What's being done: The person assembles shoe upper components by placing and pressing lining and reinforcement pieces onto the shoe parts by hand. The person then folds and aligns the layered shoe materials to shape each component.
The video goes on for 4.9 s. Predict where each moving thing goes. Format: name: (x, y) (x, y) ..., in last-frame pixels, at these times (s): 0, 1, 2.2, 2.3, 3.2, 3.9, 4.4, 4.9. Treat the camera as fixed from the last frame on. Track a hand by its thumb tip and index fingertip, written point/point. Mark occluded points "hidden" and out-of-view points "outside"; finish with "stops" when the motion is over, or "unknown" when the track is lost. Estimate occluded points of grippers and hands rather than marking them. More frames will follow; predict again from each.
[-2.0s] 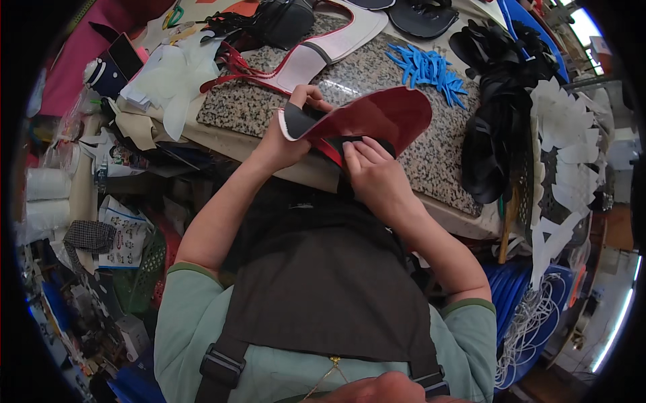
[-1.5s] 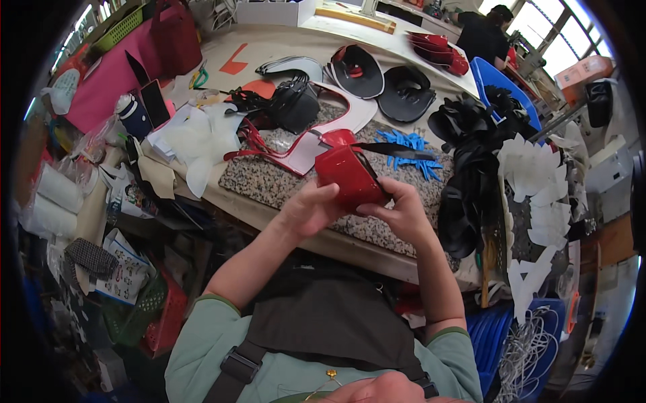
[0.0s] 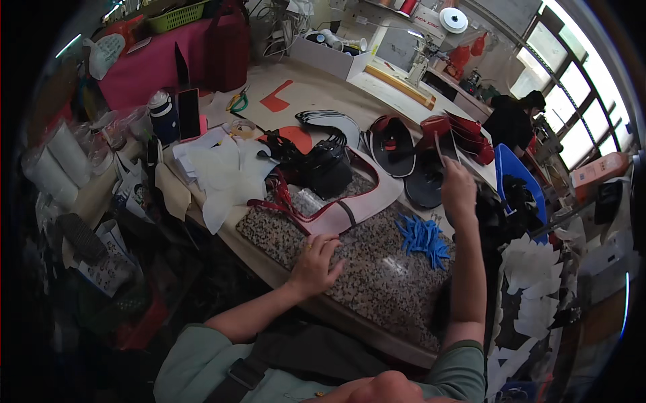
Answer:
glossy red shoe upper with black lining: (436, 136) (463, 131) stops
long white heel reinforcement piece: hidden hidden (530, 375) (544, 373) (388, 319) (374, 310) (368, 304) (366, 288)
white-backed shoe upper with red trim: (358, 209) (358, 209) (358, 209) (358, 209) (358, 209) (358, 206) (354, 204) (340, 212)
left hand: (342, 260)/(335, 241) (335, 258)/(334, 247) (475, 384)/(485, 384) (470, 385)/(479, 383) (382, 298)/(361, 314) (343, 231)/(330, 197) (321, 217)/(317, 191) (319, 207)/(312, 193)
right hand: (445, 172)/(444, 158) (524, 285)/(529, 291) (533, 374)/(533, 367) (549, 374)/(552, 366) (394, 330)/(395, 318) (384, 302)/(377, 297) (378, 294)/(371, 289) (375, 278)/(369, 273)

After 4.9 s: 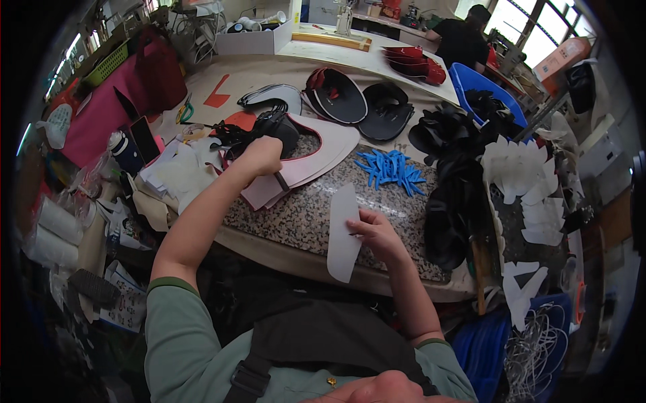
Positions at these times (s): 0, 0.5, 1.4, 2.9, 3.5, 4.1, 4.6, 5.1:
long white heel reinforcement piece: (343, 232) (341, 214) (353, 256) (352, 232) (345, 240) (331, 259) (323, 264) (328, 264)
white-backed shoe upper with red trim: (301, 168) (294, 141) (331, 196) (333, 189) (343, 203) (337, 215) (335, 213) (338, 221)
left hand: (279, 170)/(269, 160) (285, 162)/(273, 132) (336, 265)/(351, 244) (342, 214)/(349, 217) (337, 225)/(345, 225) (337, 263)/(332, 249) (314, 263)/(317, 243) (319, 268)/(330, 249)
right hand: (348, 218)/(342, 216) (348, 198)/(340, 195) (354, 256)/(354, 241) (357, 261)/(364, 264) (353, 251)/(359, 247) (374, 203)/(381, 200) (376, 177)/(383, 176) (341, 274)/(336, 261)

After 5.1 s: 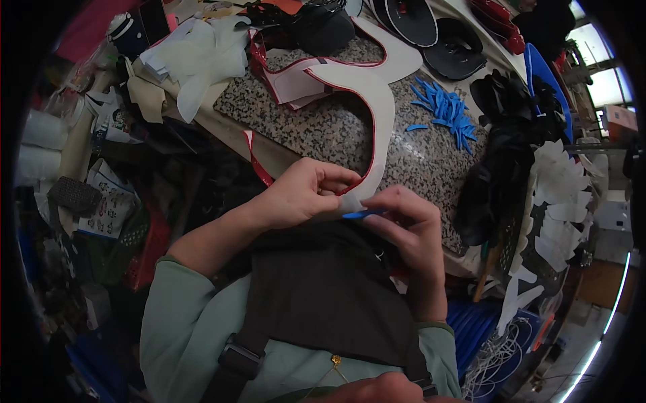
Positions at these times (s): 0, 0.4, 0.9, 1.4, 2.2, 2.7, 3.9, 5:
long white heel reinforcement piece: (353, 200) (353, 204) (353, 208) (353, 213) (345, 197) (353, 197) (374, 197) (218, 46)
white-backed shoe upper with red trim: (381, 151) (381, 145) (380, 149) (383, 150) (376, 146) (382, 143) (391, 152) (416, 176)
small blue foam strip: (356, 215) (356, 203) (355, 202) (352, 202) (330, 190) (333, 188) (356, 188) hidden
small blue foam strip: (417, 127) (417, 127) (417, 127) (417, 127) (417, 127) (471, 125) hidden hidden
left hand: (343, 203)/(360, 182) (353, 212)/(373, 192) (349, 208)/(372, 188) (342, 215)/(366, 188) (321, 203)/(341, 180) (343, 173)/(347, 175) (360, 191)/(356, 190) (366, 141)/(386, 138)
right hand: (369, 221)/(369, 204) (358, 205)/(371, 183) (357, 202)/(371, 181) (366, 197)/(379, 177) (386, 154)/(391, 146) (467, 120)/(471, 118) (376, 195)/(379, 195) (485, 171)/(484, 147)

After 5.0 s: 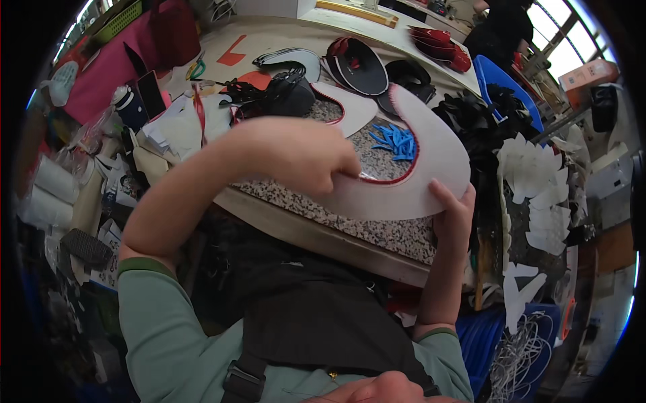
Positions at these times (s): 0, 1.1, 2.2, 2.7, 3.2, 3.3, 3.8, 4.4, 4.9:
long white heel reinforcement piece: (207, 126) (320, 110) stops
white-backed shoe upper with red trim: (368, 201) (329, 157) stops
translucent white toe reinforcement piece: hidden (195, 161) (191, 155) (197, 158) (215, 167) (216, 166) (207, 151) (283, 154) (361, 185)
left hand: (321, 183)/(340, 178) (188, 177)/(180, 180) (190, 163)/(194, 147) (179, 160)/(191, 150) (188, 158)/(193, 157) (186, 158)/(190, 158) (198, 147)/(201, 135) (272, 182)/(275, 163) (347, 186)/(351, 178)
right hand: (433, 183)/(431, 164) (209, 162)/(210, 150) (183, 171)/(200, 158) (200, 157)/(209, 162) (228, 165)/(236, 171) (223, 162)/(232, 165) (202, 162)/(210, 167) (310, 179)/(308, 179) (385, 184)/(392, 172)

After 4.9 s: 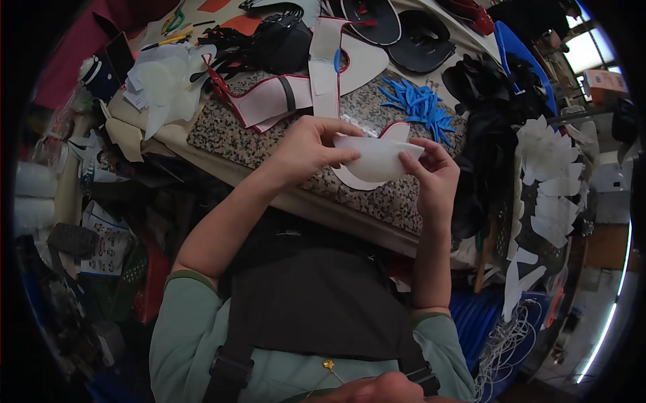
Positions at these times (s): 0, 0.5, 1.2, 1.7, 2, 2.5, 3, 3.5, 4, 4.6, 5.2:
long white heel reinforcement piece: (323, 60) (323, 60) (333, 57) (344, 66) (335, 62) stops
white-backed shoe upper with red trim: (326, 106) (326, 106) (333, 112) (324, 123) (322, 92) stops
small blue foam strip: (337, 60) (337, 60) (344, 59) (349, 70) stops
translucent white toe reinforcement piece: (376, 158) (364, 162) (375, 165) (329, 179) (340, 185) (340, 185) (340, 185) (340, 185) hidden hidden hidden
black curved shoe lining: hidden hidden hidden (463, 197) (457, 184) (457, 196) (454, 158) (399, 136) (359, 170) (339, 167) (339, 171)
left hand: (355, 152)/(360, 142) (340, 155)/(336, 141) (363, 215)/(383, 176) (373, 215)/(373, 196) (459, 202)/(455, 186) (442, 191)/(451, 178) (426, 128)/(459, 122) (414, 119)/(461, 78) (326, 148)/(352, 118) (311, 158)/(319, 133) (306, 158)/(317, 131)
right hand: (401, 154)/(408, 138) (379, 158)/(397, 145) (401, 147)/(414, 138) (468, 211)/(476, 211) (467, 212)/(470, 212) (497, 199)/(478, 200) (492, 197)/(466, 192) (483, 200)/(486, 203) (400, 156)/(390, 147) (373, 164)/(380, 155) (367, 172)/(374, 163)

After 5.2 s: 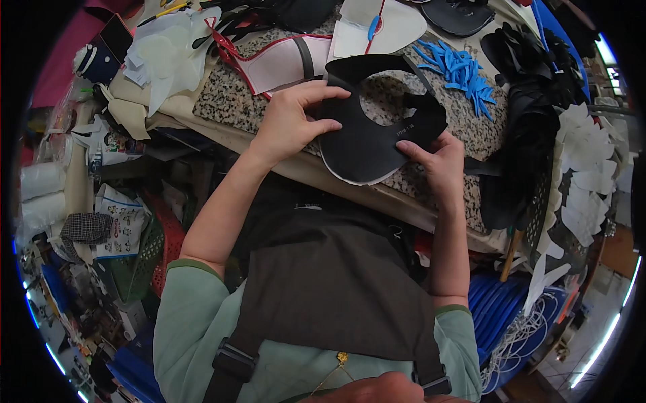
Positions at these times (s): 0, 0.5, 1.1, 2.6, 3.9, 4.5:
white-backed shoe upper with red trim: (346, 46) (346, 46) (346, 46) (334, 78) (335, 63) (339, 82)
black curved shoe lining: (368, 139) (355, 128) (353, 122) (378, 151) (387, 145) (401, 173)
left hand: (332, 125)/(344, 94) (361, 204)/(384, 165) (374, 209)/(385, 158) (366, 157)/(329, 82) (367, 167)/(362, 127) (352, 196)/(367, 160)
right hand: (400, 143)/(408, 133) (408, 136)/(419, 121) (420, 118)/(432, 107) (379, 136)/(372, 127) (366, 93)/(358, 76) (379, 85)/(381, 73)

